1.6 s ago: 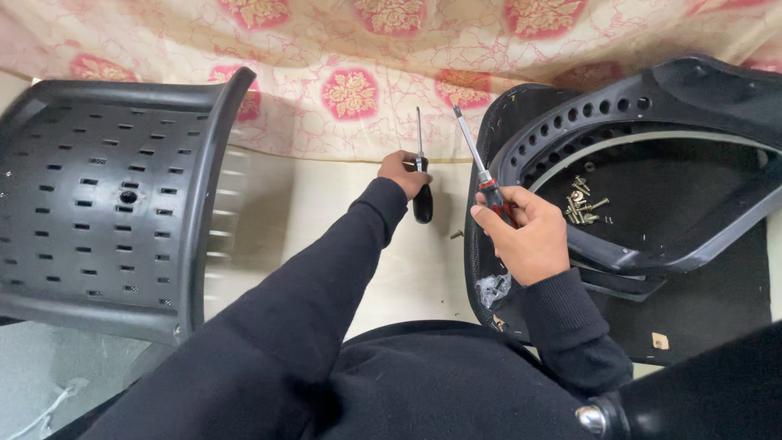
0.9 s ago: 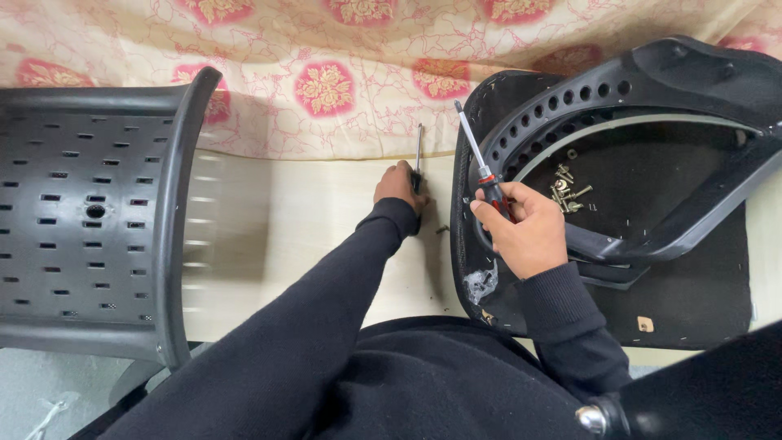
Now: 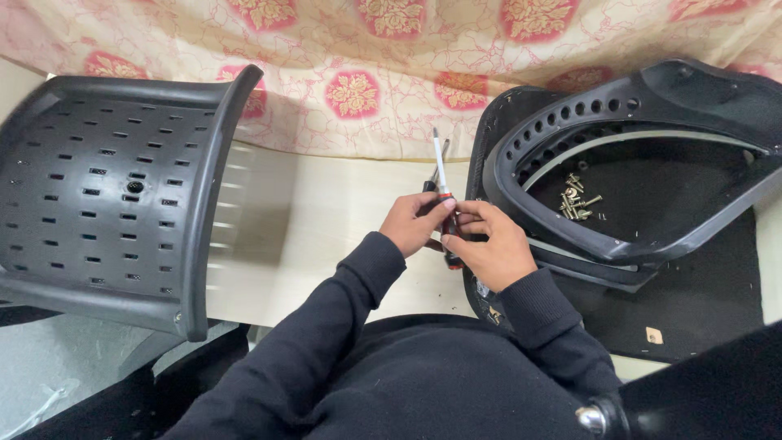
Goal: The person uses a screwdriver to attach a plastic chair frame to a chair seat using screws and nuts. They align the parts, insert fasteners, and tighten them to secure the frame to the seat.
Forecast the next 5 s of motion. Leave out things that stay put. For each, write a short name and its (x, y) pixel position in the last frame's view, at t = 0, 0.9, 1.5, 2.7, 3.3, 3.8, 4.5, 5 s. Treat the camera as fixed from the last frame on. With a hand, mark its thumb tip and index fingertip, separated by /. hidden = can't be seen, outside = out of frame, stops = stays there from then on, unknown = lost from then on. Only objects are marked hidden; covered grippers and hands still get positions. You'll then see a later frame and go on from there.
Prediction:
red and black screwdriver: (446, 202) (324, 222) (321, 224) (307, 223) stops
bunch of metal screws: (575, 199) (575, 199) (575, 199) (560, 191) (556, 197) (568, 196) (396, 188) (379, 205)
left hand: (449, 201)/(455, 206) (333, 227)/(317, 233) (332, 234)/(313, 238) (318, 231)/(298, 229) (317, 232)/(296, 231) stops
right hand: (446, 240)/(455, 209) (687, 236)/(721, 212) (722, 206)/(695, 230) (547, 212)/(573, 173) (548, 190)/(553, 185) (566, 178)/(568, 176) (387, 196)/(390, 190) (378, 207)/(384, 196)

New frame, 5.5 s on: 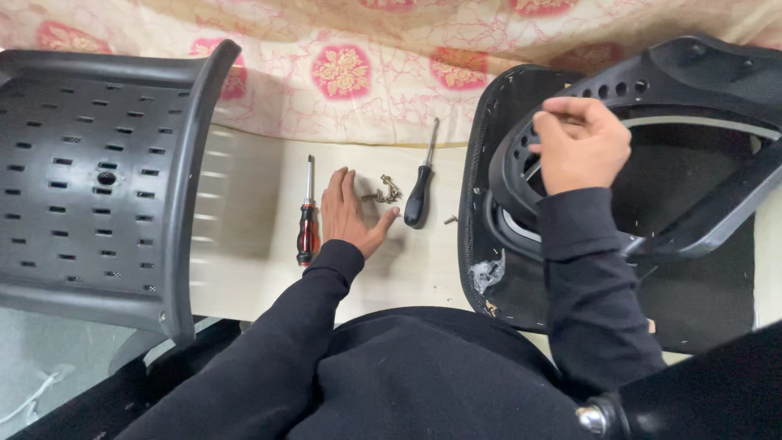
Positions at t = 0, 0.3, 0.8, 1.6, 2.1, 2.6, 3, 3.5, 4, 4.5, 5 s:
small bunch of screws and washers: (571, 180) (571, 180) (573, 185) (571, 180) (571, 182) (576, 179) (590, 169) (534, 140) (392, 221) (353, 190) (355, 186)
left hand: (393, 211)/(349, 172) (409, 227)/(351, 173) (407, 225)/(353, 173) (403, 221)/(350, 174) (401, 223)/(352, 176) (397, 224)/(356, 177) (394, 227)/(356, 178) (385, 185)/(360, 175) (396, 192)/(409, 206) (367, 182)/(353, 183) (375, 183)/(349, 176)
right hand: (535, 120)/(545, 110) (559, 196)/(615, 146) (567, 195)/(580, 169) (567, 184)/(576, 175) (567, 183)/(571, 177) (571, 180)/(572, 172) (588, 164)/(589, 156) (534, 143)/(535, 127) (415, 210)/(413, 187) (567, 193)/(579, 174) (567, 207)/(567, 201)

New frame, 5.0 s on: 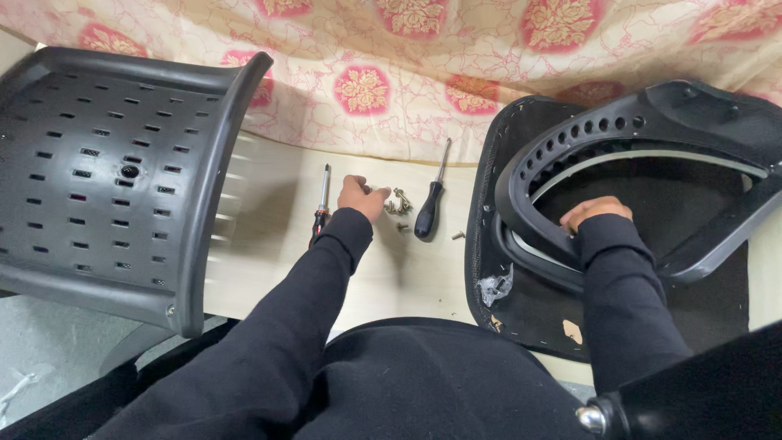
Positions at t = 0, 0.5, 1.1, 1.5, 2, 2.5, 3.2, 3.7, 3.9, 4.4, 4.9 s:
black plastic armrest frame: (650, 180) (650, 180) (650, 180) (650, 180) (654, 181) (610, 176) (473, 144) (362, 119) (334, 116) (319, 104) (322, 103)
left hand: (386, 191)/(361, 182) (414, 168)/(383, 159) (427, 186)/(425, 184) (373, 205)/(367, 198) (397, 183)/(385, 176) (497, 182)/(464, 168) (363, 175)/(366, 169) (248, 144)/(257, 107) (228, 130)/(240, 90) (209, 81)/(184, 77) (226, 90)/(180, 66)
right hand: (567, 227)/(567, 221) (537, 180)/(541, 168) (472, 175)/(480, 160) (533, 193)/(551, 189) (502, 240)/(528, 222) (473, 245)/(498, 215) (482, 184)/(499, 171) (504, 198)/(547, 170) (493, 209)/(553, 188) (479, 226)/(561, 191) (496, 229)/(541, 195)

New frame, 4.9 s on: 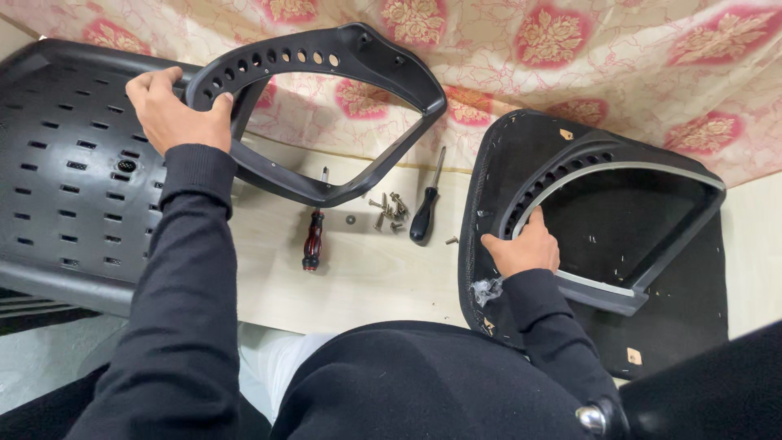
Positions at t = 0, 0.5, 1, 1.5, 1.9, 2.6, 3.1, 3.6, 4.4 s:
black armrest frame with silver trim: (611, 218) (569, 210) (540, 217) (534, 218) (524, 218) (523, 222) (519, 222) (516, 219) (515, 215)
single metal screw: hidden hidden (530, 238) (530, 238) (523, 240) (506, 241) (503, 216) (416, 161) (382, 178)
left hand: (224, 99)/(179, 74) (356, 112)/(339, 95) (470, 199)/(452, 196) (459, 195)/(452, 205) (449, 207)/(445, 210) (445, 227)/(438, 224) (434, 233)/(431, 219) (436, 245)/(425, 221) (450, 259)/(435, 224)
right hand: (487, 239)/(531, 207) (467, 231)/(504, 200) (444, 256)/(458, 214) (537, 252)/(543, 224) (521, 244)/(524, 231) (506, 244)/(512, 232) (504, 219)/(509, 214) (419, 165)/(421, 156) (395, 166)/(401, 164)

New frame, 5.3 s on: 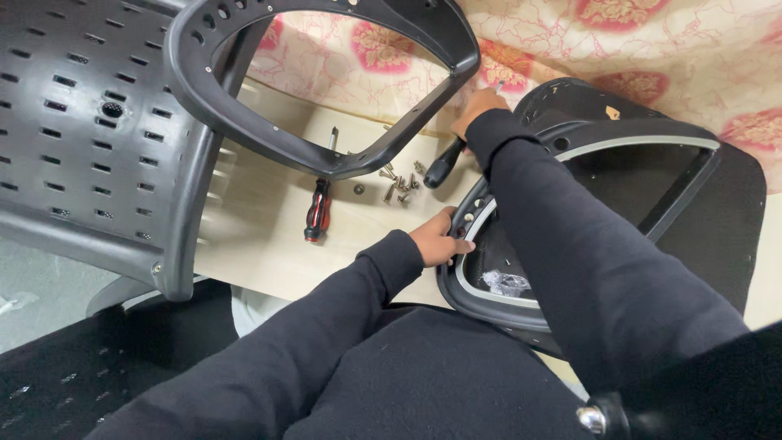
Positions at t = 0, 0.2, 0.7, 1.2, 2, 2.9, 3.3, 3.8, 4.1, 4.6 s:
black-handled screwdriver: (457, 148) (463, 143) (487, 153) stops
red and black screwdriver: (323, 187) (323, 187) (323, 187) (323, 187) (323, 187) (334, 203) (375, 249) (452, 170) (481, 124) (471, 104)
black armrest frame with silver trim: (572, 220) (582, 220) (590, 210) (600, 216) (606, 213) stops
left hand: (473, 246)/(465, 217) (492, 245)/(484, 206) (511, 252)/(504, 202) (493, 261)/(490, 199) (447, 223)/(443, 208) (344, 210)/(332, 217) (397, 258)/(381, 274) (470, 163)/(473, 174) (501, 117)/(501, 120) (485, 84)/(485, 85)
right hand: (460, 125)/(479, 120) (465, 125)/(485, 111) (573, 142)/(581, 136) (535, 268)/(541, 258) (517, 265)/(526, 258) (530, 256)/(533, 254) (544, 224)/(544, 219) (529, 176)/(527, 165) (516, 137)/(515, 122) (495, 109)/(487, 103)

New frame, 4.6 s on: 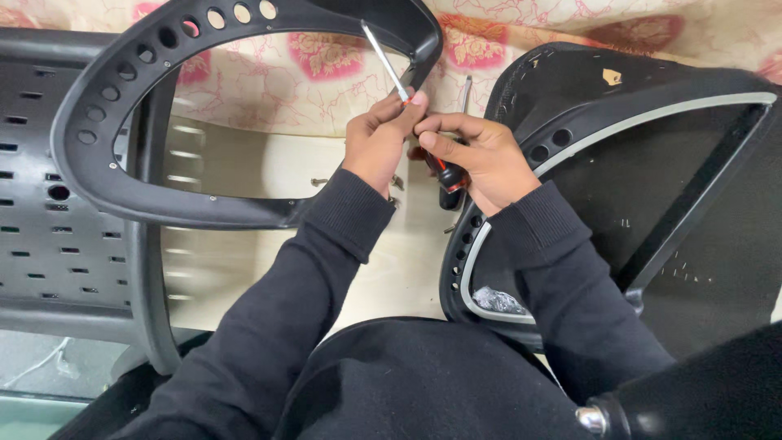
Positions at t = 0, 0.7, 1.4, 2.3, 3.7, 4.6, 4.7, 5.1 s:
red and black screwdriver: (415, 112) (473, 118) (537, 115) (592, 186) (559, 191) (546, 190) stops
black plastic armrest frame: (248, 98) (249, 88) (323, 132) (382, 199) (393, 203) stops
left hand: (416, 100)/(420, 97) outside/(335, 7) (365, 11)/(371, 20) (490, 155)/(479, 179) (490, 175)/(472, 170) (486, 177)/(467, 176) (487, 176)/(467, 176) (481, 182)/(463, 176)
right hand: (429, 136)/(421, 127) (443, 157)/(438, 146) (482, 161)/(490, 152) (536, 217)/(532, 207) (518, 223)/(506, 216) (507, 214)/(499, 208) stops

